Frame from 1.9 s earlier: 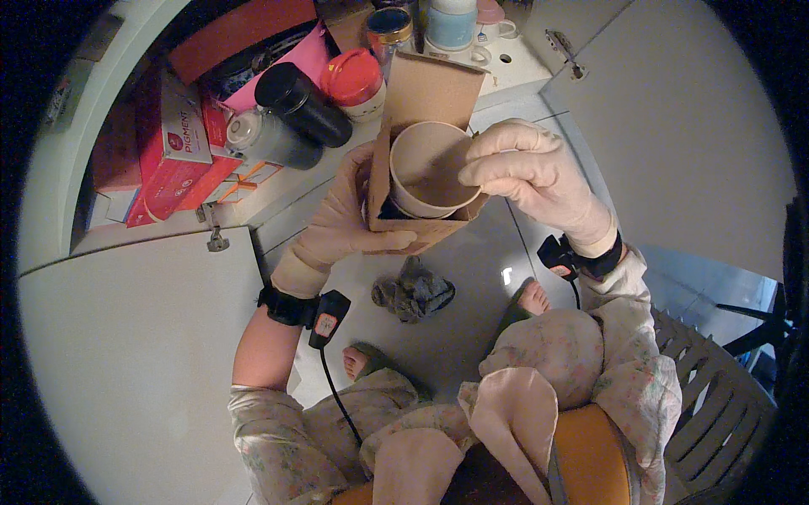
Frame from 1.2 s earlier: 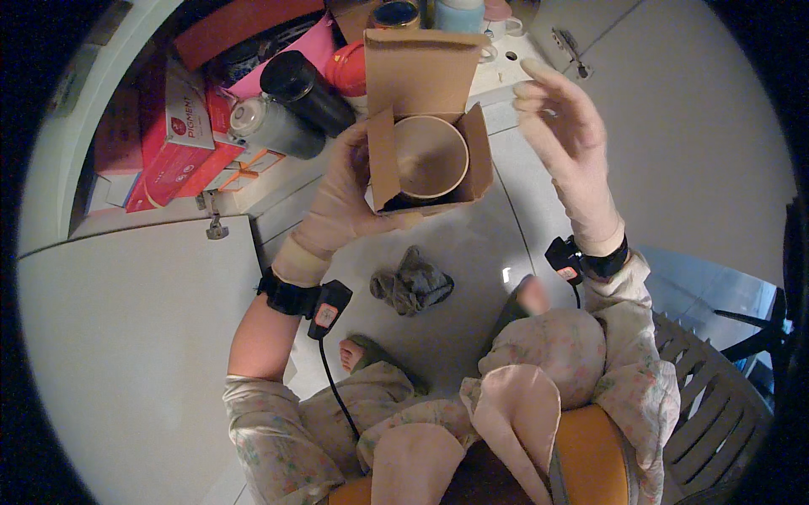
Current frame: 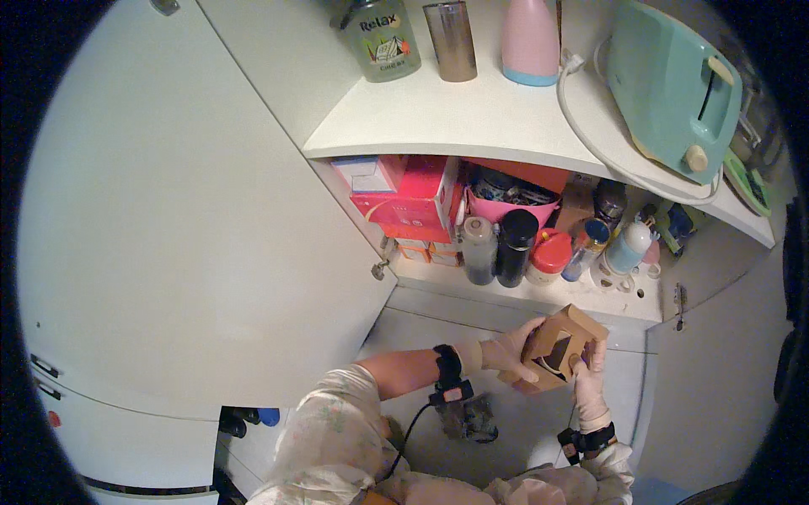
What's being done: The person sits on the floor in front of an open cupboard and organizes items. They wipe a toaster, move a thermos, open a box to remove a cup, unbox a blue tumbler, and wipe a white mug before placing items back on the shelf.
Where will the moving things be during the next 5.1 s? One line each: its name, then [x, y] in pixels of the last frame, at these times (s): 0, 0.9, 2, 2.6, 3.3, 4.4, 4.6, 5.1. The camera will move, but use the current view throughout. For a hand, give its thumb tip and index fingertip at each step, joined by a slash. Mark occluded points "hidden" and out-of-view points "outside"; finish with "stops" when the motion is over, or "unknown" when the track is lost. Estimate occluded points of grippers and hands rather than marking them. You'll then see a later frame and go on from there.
small brown cardboard box: [559, 347] [543, 363] [534, 360] [533, 366] [535, 367] [513, 342] [514, 329] [518, 330]
green tumbler box: [679, 227] [679, 227] [679, 227] [679, 227] [671, 222] [692, 241] [651, 324] [585, 374]
blue steel tumbler body: hidden hidden hidden hidden hidden hidden [632, 344] [575, 389]
left hand: [534, 382]/[551, 317] [525, 369]/[535, 340] [499, 364]/[516, 318] [509, 383]/[531, 335] [510, 398]/[530, 339] [506, 365]/[507, 319] [502, 352]/[509, 301] [565, 386]/[571, 342]
right hand: [574, 357]/[589, 330] [541, 362]/[556, 340] [518, 388]/[522, 365] [554, 372]/[568, 344] [682, 196]/[701, 178] [697, 254]/[718, 224] [647, 351]/[679, 310] [607, 385]/[630, 342]

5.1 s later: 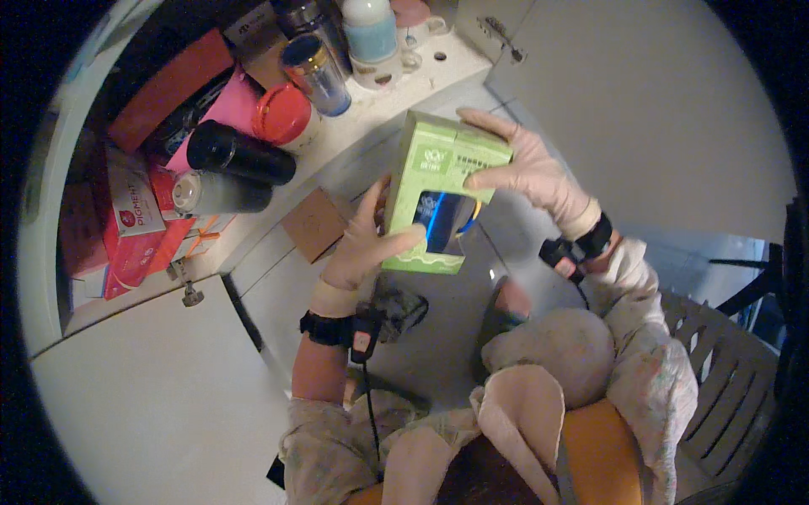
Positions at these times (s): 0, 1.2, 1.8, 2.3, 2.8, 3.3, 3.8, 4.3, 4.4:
green tumbler box: [439, 193] [441, 196] [425, 161] [429, 162] [441, 184] [469, 194] [461, 177] stops
blue steel tumbler body: [439, 221] [443, 217] [445, 204] [446, 213] [447, 222] hidden hidden hidden hidden
left hand: [422, 231]/[394, 173] [423, 230]/[412, 183] [428, 223]/[368, 167] [429, 222]/[366, 169] [430, 240]/[387, 171] [435, 261]/[411, 183] [446, 199]/[407, 156] [447, 209]/[413, 144] [441, 207]/[410, 147]
right hand: [471, 189]/[460, 117] [468, 117]/[449, 124] [486, 116]/[466, 94] [486, 146]/[465, 103] [488, 162]/[481, 75] [500, 102]/[478, 100] [490, 104]/[475, 106] [488, 105]/[471, 109] [488, 107]/[469, 111]

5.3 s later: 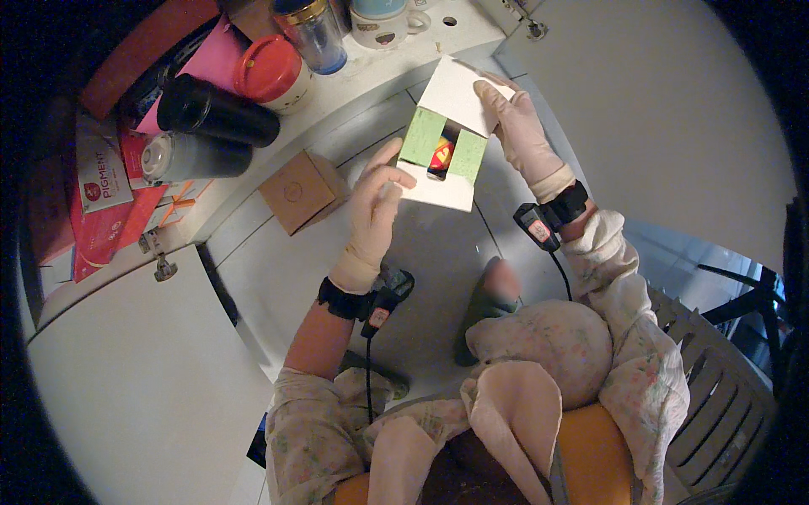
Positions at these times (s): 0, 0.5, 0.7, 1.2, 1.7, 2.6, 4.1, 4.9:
green tumbler box: [445, 145] [438, 160] [437, 152] [434, 146] [441, 144] [439, 152] hidden hidden
blue steel tumbler body: hidden hidden hidden hidden hidden hidden [413, 147] [419, 165]
blue and yellow tumbler lid with handles and straw: [441, 154] [419, 153] [419, 153] [419, 153] [419, 153] [427, 162] [464, 81] [503, 59]
left hand: [413, 184]/[402, 175] [422, 151]/[400, 135] [392, 139]/[387, 129] [374, 142]/[375, 132] [383, 134]/[375, 123] [409, 179]/[391, 118] [363, 156]/[354, 107] [374, 172]/[382, 137]
right hand: [476, 85]/[481, 81] [459, 157]/[490, 147] [443, 177]/[455, 160] [435, 191]/[436, 147] [467, 150]/[457, 114] [442, 155]/[440, 144] [512, 133]/[489, 53] [527, 74]/[471, 26]

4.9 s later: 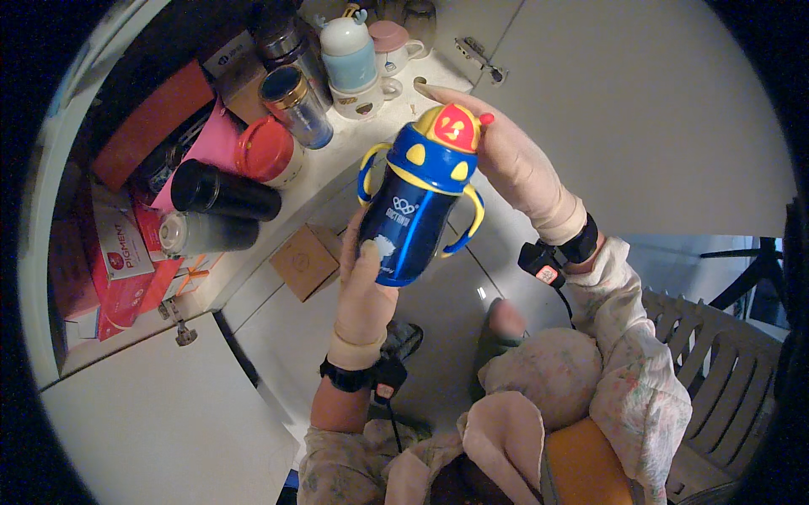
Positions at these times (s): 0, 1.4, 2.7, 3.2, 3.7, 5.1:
blue steel tumbler body: [404, 230] [413, 243] [408, 241] [411, 237] [409, 227] [415, 245]
blue and yellow tumbler lid with handles and straw: [439, 148] [446, 167] [434, 151] [440, 151] [452, 153] [477, 165]
left hand: [368, 240]/[372, 206] [355, 232]/[418, 217] [366, 241]/[409, 221] [363, 246]/[394, 221] [411, 258]/[360, 215] [425, 281]/[365, 220]
right hand: [479, 137]/[429, 96] [466, 92]/[410, 125] [436, 197]/[426, 102] [466, 190]/[441, 93] [476, 129]/[439, 95] [457, 180]/[449, 142]

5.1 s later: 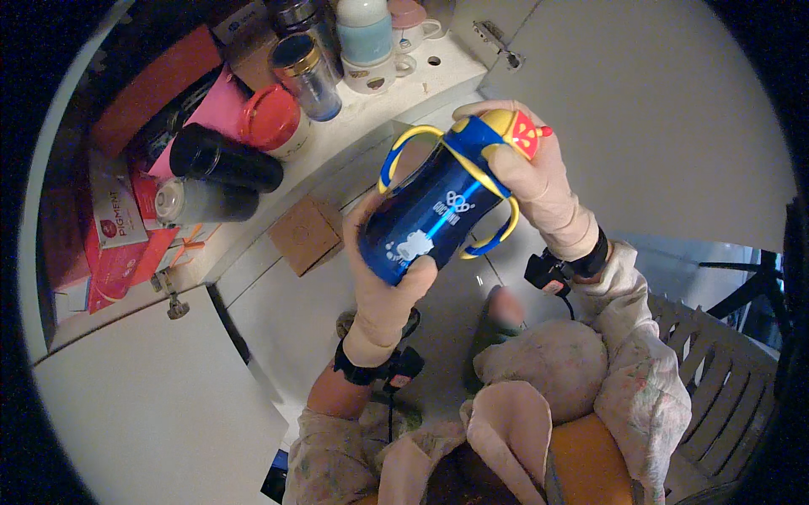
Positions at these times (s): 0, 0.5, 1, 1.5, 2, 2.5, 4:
blue steel tumbler body: [423, 221] [412, 229] [398, 212] [401, 205] [403, 207] [394, 215] [389, 225]
blue and yellow tumbler lid with handles and straw: [496, 143] [490, 161] [488, 153] [485, 152] [488, 153] [530, 154] [583, 153]
left hand: [431, 261]/[372, 193] [339, 225]/[417, 207] [366, 245]/[355, 183] [329, 219]/[362, 185] [323, 201]/[390, 181] [327, 198]/[388, 188] [321, 190]/[396, 161]
right hand: [475, 156]/[466, 118] [500, 241]/[458, 84] [486, 157]/[471, 114] [471, 225]/[492, 53] [477, 239]/[489, 54] [534, 250]/[522, 50] [628, 222]/[618, 45]

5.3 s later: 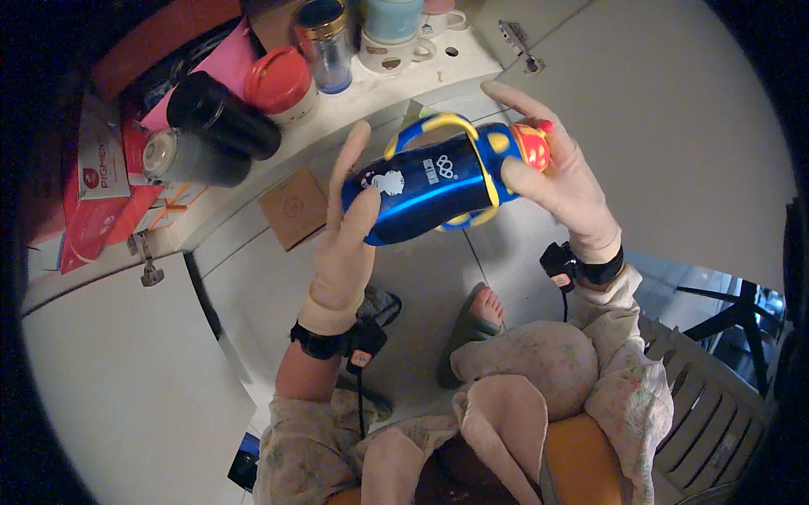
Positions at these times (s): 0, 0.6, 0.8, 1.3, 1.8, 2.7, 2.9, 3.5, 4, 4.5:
green tumbler box: [423, 116] [423, 116] [423, 116] [423, 116] [423, 116] [430, 169] [430, 169] [432, 173] [437, 175] [436, 181]
blue steel tumbler body: [417, 189] [434, 189] [453, 209] [460, 208] [484, 259] [447, 150] [431, 159] [435, 168] [438, 170] [429, 176]
blue and yellow tumbler lid with handles and straw: [512, 154] [527, 155] [540, 167] [551, 167] [581, 221] [513, 135] [461, 154] [447, 135] [439, 148] [415, 139]
left hand: [365, 185]/[366, 133] [399, 205]/[381, 143] [416, 206]/[437, 186] [430, 228]/[416, 177] [414, 220]/[486, 217] [399, 163]/[393, 157] [406, 164]/[401, 156] [416, 173]/[390, 123] [448, 183]/[413, 125] [431, 179]/[388, 120]
right hand: [509, 163]/[488, 97] [539, 185]/[499, 103] [548, 220]/[505, 96] [558, 217]/[521, 94] [576, 323]/[551, 146] [463, 147]/[506, 98] [423, 178]/[456, 117] [411, 158]/[456, 103] [446, 190]/[466, 112] [450, 186]/[452, 135]

